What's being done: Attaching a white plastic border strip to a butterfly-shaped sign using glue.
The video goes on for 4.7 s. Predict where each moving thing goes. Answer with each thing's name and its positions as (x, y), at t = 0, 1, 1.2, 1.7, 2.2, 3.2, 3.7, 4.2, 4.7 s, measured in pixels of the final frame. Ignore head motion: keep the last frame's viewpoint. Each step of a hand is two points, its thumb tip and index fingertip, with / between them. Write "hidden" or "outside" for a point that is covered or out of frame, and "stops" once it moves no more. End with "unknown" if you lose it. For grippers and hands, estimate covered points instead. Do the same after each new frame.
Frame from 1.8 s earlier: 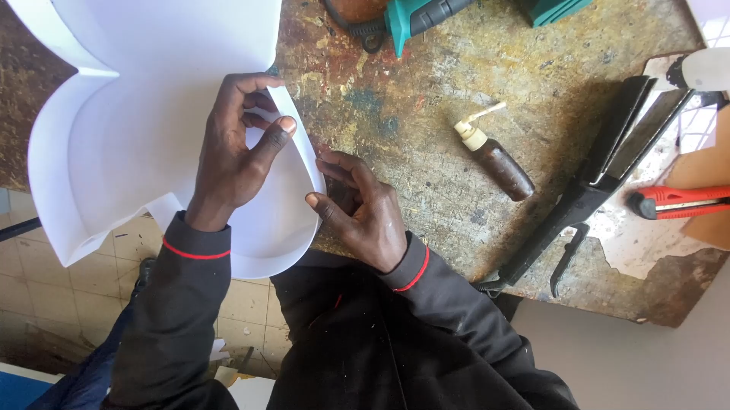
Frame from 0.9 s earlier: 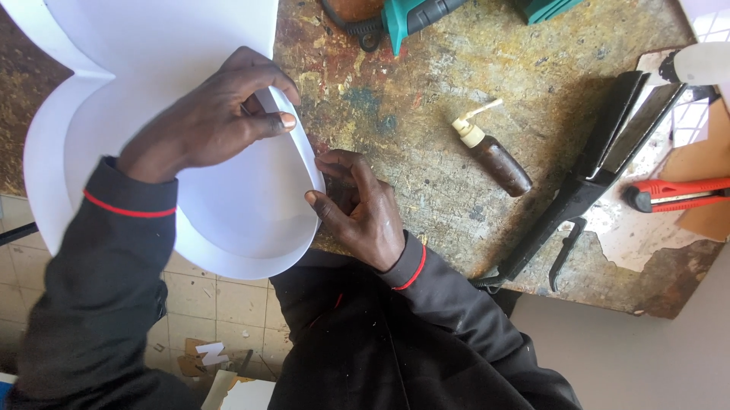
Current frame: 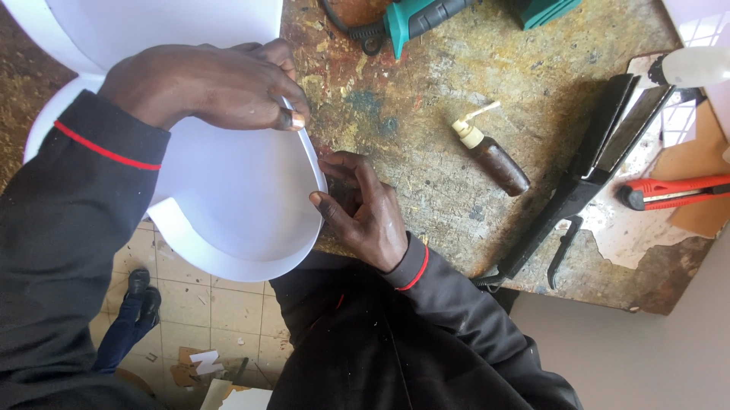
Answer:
white butterfly-shaped sign with border strip: (171, 116) (171, 103) (169, 104) (184, 91) (176, 112) (191, 102) (193, 98) (185, 102) (183, 103)
small white glue bottle: (693, 66) (693, 66) (693, 66) (693, 66) (728, 67) (280, 188) (278, 176) (272, 183) (266, 192)
left hand: (291, 118)/(298, 134) (294, 122)/(298, 135) (299, 123)/(305, 126) (301, 120)/(305, 122) (300, 117)/(307, 129) (304, 121)/(320, 102) (313, 119)/(327, 111) (298, 119)/(323, 107) (299, 119)/(320, 114)
right hand: (314, 197)/(330, 164) (352, 198)/(356, 160) (416, 171)/(421, 158) (636, 126)/(676, 110) (694, 69)/(688, 89) (282, 192)/(267, 198) (277, 184)/(264, 187) (277, 199)/(258, 193) (258, 201)/(259, 206)

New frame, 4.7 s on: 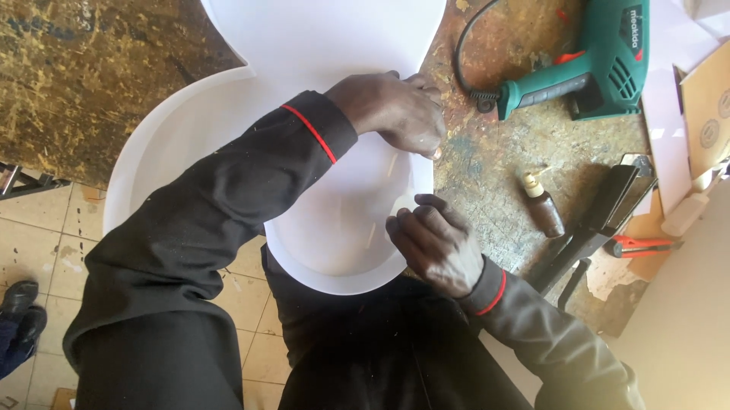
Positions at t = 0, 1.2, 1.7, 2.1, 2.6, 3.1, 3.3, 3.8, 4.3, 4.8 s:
white butterfly-shaped sign with border strip: (308, 112) (308, 110) (309, 110) (306, 112) (311, 105) (337, 94) (355, 97) (356, 104) (328, 109) (302, 117)
small white glue bottle: (405, 210) (411, 172) (412, 181) (412, 216) (471, 243) (501, 148) stops
brown spray bottle with cream nozzle: (543, 210) (543, 210) (543, 210) (543, 210) (543, 210) (543, 210) (543, 210) (510, 223) (426, 237) (400, 199)
left hand: (436, 152)/(431, 149) (424, 147)/(412, 152) (426, 147)/(419, 149) (436, 151)/(439, 144) (434, 153)/(418, 150) (421, 151)/(404, 150) (420, 155)/(403, 155) (422, 155)/(407, 153) (427, 155)/(411, 151) (430, 153)/(417, 154)
right hand: (403, 217)/(394, 221) (409, 177)/(397, 182) (412, 189)/(398, 191) (419, 228)/(399, 222) (457, 244)/(538, 228) (507, 157)/(521, 136) (530, 179)/(568, 155) (508, 234)/(520, 210) (422, 235)/(442, 235) (369, 210)/(420, 199)

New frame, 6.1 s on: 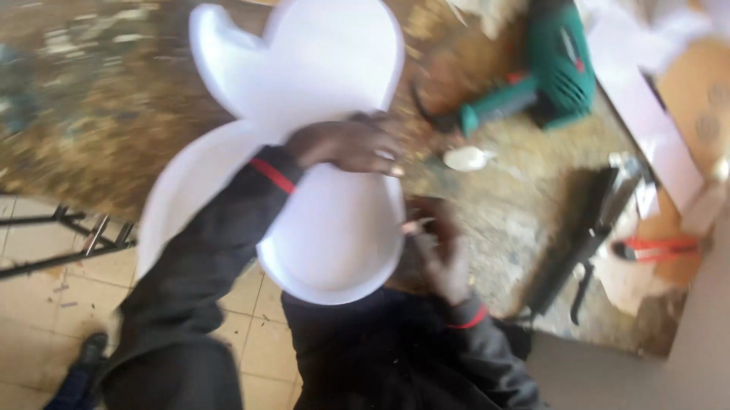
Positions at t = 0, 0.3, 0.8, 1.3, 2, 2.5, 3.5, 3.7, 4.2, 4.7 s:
white butterfly-shaped sign with border strip: (297, 154) (320, 144) (331, 130) (329, 133) (326, 135) (321, 134) (315, 135) (320, 132) (326, 125) (327, 122)
left hand: (402, 168)/(401, 170) (394, 179)/(374, 174) (393, 179)/(382, 182) (398, 176)/(381, 182) (396, 178)/(384, 180) (406, 170)/(391, 164) (404, 167)/(388, 157) (405, 168)/(387, 159) (404, 166)/(390, 157) (395, 159)/(383, 152)
right hand: (402, 223)/(409, 204) (405, 224)/(408, 198) (408, 225)/(411, 186) (400, 229)/(416, 174) (409, 226)/(420, 172) (401, 222)/(412, 183) (403, 220)/(408, 187) (404, 222)/(407, 192) stops

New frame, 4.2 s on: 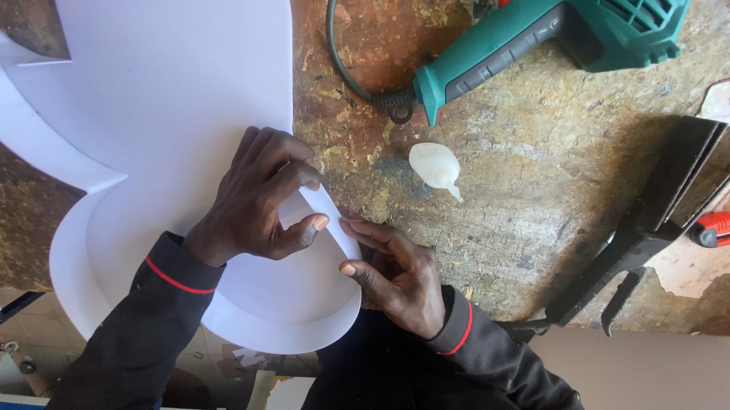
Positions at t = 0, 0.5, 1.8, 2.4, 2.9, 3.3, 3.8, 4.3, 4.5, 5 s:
white butterfly-shaped sign with border strip: (192, 184) (192, 179) (194, 180) (186, 192) (173, 213) (166, 226) (186, 219) (195, 211) (192, 214) (181, 239)
left hand: (324, 217)/(312, 188) (311, 204)/(298, 185) (301, 188)/(296, 183) (298, 187)/(293, 187) (294, 193)/(290, 202) (296, 191)/(292, 200) (300, 186)/(295, 193) (297, 187)/(297, 187) (304, 186)/(297, 190) (310, 195)/(290, 197)
right hand: (348, 272)/(353, 227) (349, 266)/(351, 225) (349, 268)/(352, 225) (345, 266)/(351, 224) (341, 263)/(352, 218) (422, 274)/(427, 236) (384, 258)/(375, 251) (345, 274)/(354, 217) (344, 270)/(362, 206) (343, 272)/(361, 219)

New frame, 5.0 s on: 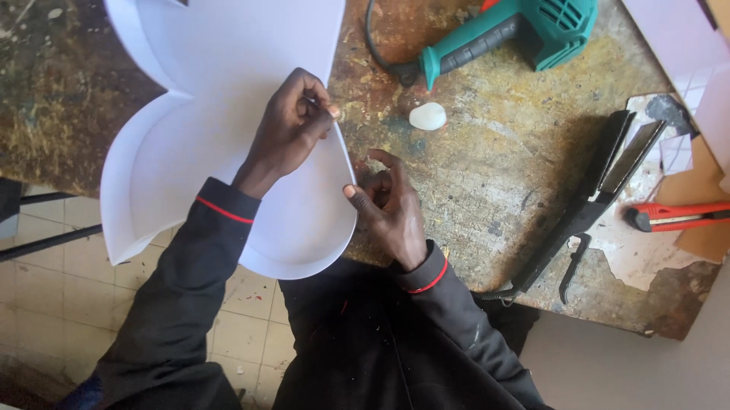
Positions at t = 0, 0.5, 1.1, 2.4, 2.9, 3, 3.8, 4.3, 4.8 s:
white butterfly-shaped sign with border strip: (237, 120) (224, 137) (225, 134) (237, 128) (231, 131) (229, 129) (226, 125) (237, 97) (241, 99)
left hand: (338, 109)/(324, 107) (324, 117)/(330, 122) (328, 113)/(319, 114) (327, 111)/(331, 116) (274, 107)/(288, 102) (270, 126)/(272, 110) (297, 127)/(307, 114) (315, 112)/(327, 105) (324, 114)/(334, 114)
right hand: (348, 189)/(370, 153) (342, 194)/(354, 170) (369, 176)/(362, 163) (334, 166)/(326, 148) (326, 138)/(334, 128) (329, 139)/(334, 125) (328, 134)/(338, 136) (331, 129)/(340, 134) (330, 122)/(339, 131)

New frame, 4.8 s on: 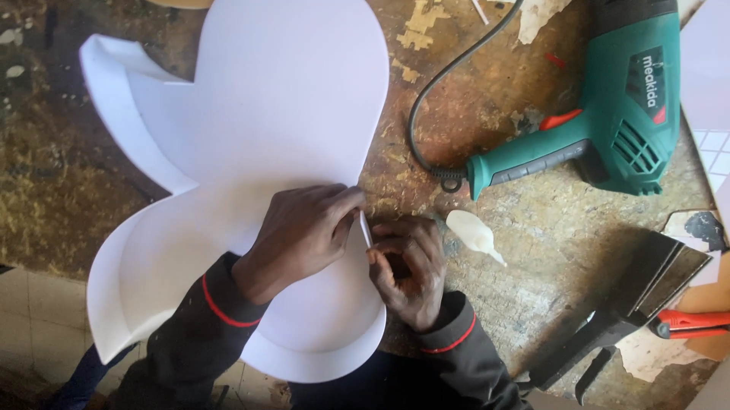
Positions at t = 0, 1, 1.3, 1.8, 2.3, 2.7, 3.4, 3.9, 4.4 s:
white butterfly-shaped sign with border strip: (260, 205) (246, 263) (249, 283) (247, 252) (251, 242) (247, 254) (236, 284) (232, 277) (235, 300)
small white glue bottle: (471, 232) (471, 232) (471, 232) (467, 223) (692, 170) (658, 139) (674, 200) stops
left hand: (352, 212)/(362, 211) (228, 381)/(222, 351) (311, 337)/(297, 299) (340, 287)/(324, 245) (338, 284)/(321, 241) (341, 290)/(324, 246) (320, 377)/(301, 345) (237, 327)/(225, 317) (245, 364)/(242, 326)
right hand: (368, 250)/(375, 250) (369, 262)/(379, 254) (406, 276)/(406, 268) (449, 233)/(479, 207) (657, 177)/(700, 169) (633, 169)/(700, 133) (344, 288)/(356, 225) (365, 341)/(348, 268) (371, 351)/(379, 290)

